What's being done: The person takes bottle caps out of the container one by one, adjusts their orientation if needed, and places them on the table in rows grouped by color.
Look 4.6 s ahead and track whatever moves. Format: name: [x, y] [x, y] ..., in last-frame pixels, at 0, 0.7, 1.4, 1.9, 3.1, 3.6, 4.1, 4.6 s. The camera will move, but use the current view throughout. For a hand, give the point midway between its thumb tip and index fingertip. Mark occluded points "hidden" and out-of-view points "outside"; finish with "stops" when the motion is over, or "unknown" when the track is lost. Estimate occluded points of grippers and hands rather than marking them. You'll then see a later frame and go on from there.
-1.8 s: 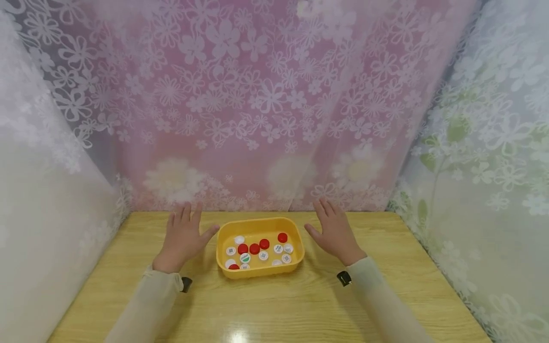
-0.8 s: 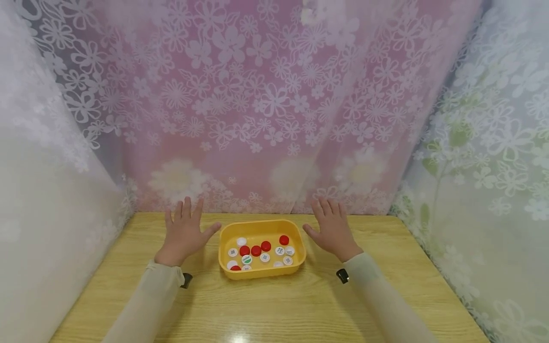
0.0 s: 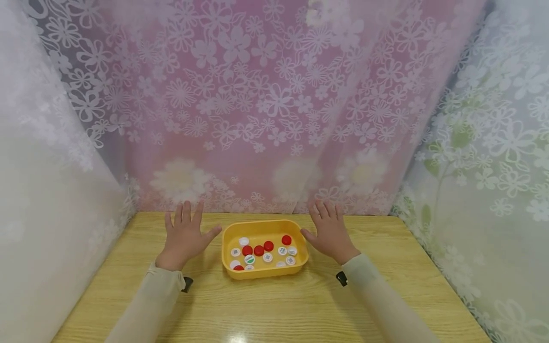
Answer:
white bottle cap with green lettering: [282, 251] [282, 251] [282, 251] [282, 251] hidden hidden hidden [258, 248]
left hand: [217, 214] [220, 212] [221, 214] [225, 232] [230, 258] stops
right hand: [311, 217] [311, 216] [310, 218] [290, 234] [286, 253] [284, 252] [283, 249] [263, 250]

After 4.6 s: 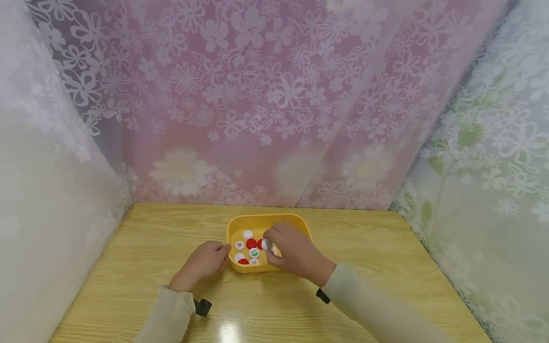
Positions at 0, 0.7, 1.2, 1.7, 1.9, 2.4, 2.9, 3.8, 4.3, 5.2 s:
white bottle cap with green lettering: [266, 245] [235, 302] stops
white bottle cap with QR code: [295, 255] [295, 255] [295, 255] [295, 255] hidden hidden hidden hidden [261, 285] [250, 297]
right hand: [272, 247] [241, 303] [240, 302] [249, 286] [278, 249] [301, 255] [301, 253] [296, 250] [268, 282] [258, 282]

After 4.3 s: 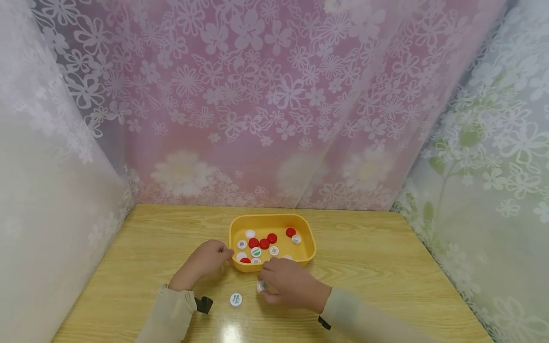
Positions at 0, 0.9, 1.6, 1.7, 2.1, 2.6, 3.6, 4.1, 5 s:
white bottle cap with QR code: [262, 286] [250, 298] stops
white bottle cap with QR code: [296, 239] [296, 239] hidden hidden hidden hidden [281, 245] [271, 287] [266, 297]
right hand: [268, 283] [259, 282] [301, 239] [300, 240] [299, 240] [299, 242] [284, 248] [274, 287] [270, 299]

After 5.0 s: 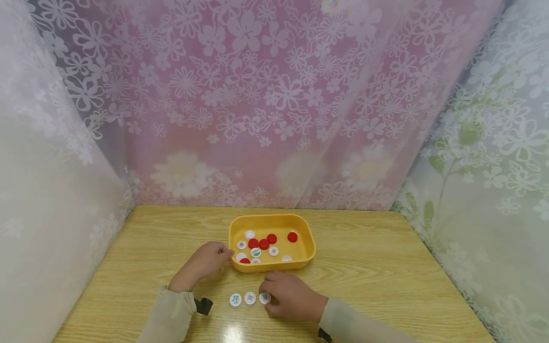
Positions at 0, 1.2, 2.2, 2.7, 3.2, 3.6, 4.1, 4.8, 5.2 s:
white bottle cap with QR code: [274, 252] [274, 252] hidden hidden hidden hidden hidden [257, 231] [280, 293]
left hand: [237, 257] [238, 256] [236, 257] [235, 257] [236, 253] [244, 245] stops
right hand: [270, 299] [279, 246] [273, 252] [273, 253] unknown

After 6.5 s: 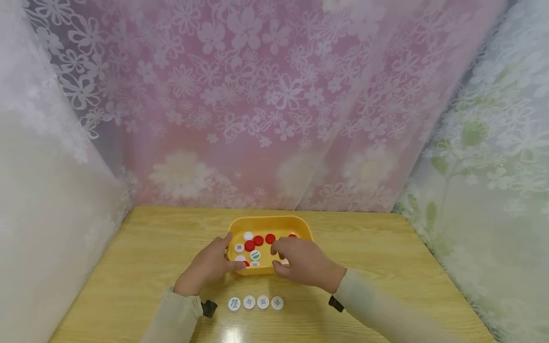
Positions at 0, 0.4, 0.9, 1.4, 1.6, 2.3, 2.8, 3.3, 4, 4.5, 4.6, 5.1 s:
white bottle cap with green print: hidden hidden hidden hidden hidden hidden hidden [285, 240] [294, 298] stops
right hand: [280, 262] [292, 256] [290, 256] [286, 246] [287, 244] [285, 240] [284, 242] [286, 244] [296, 300] [294, 303] [294, 302] [294, 298]

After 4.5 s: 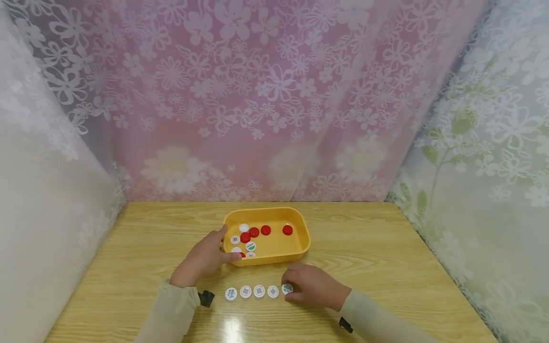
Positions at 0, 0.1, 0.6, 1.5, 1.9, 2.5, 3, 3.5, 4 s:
right hand: [289, 292] [289, 292] [289, 287] [258, 222] [253, 227] [238, 230] [239, 242] [239, 245] [241, 239]

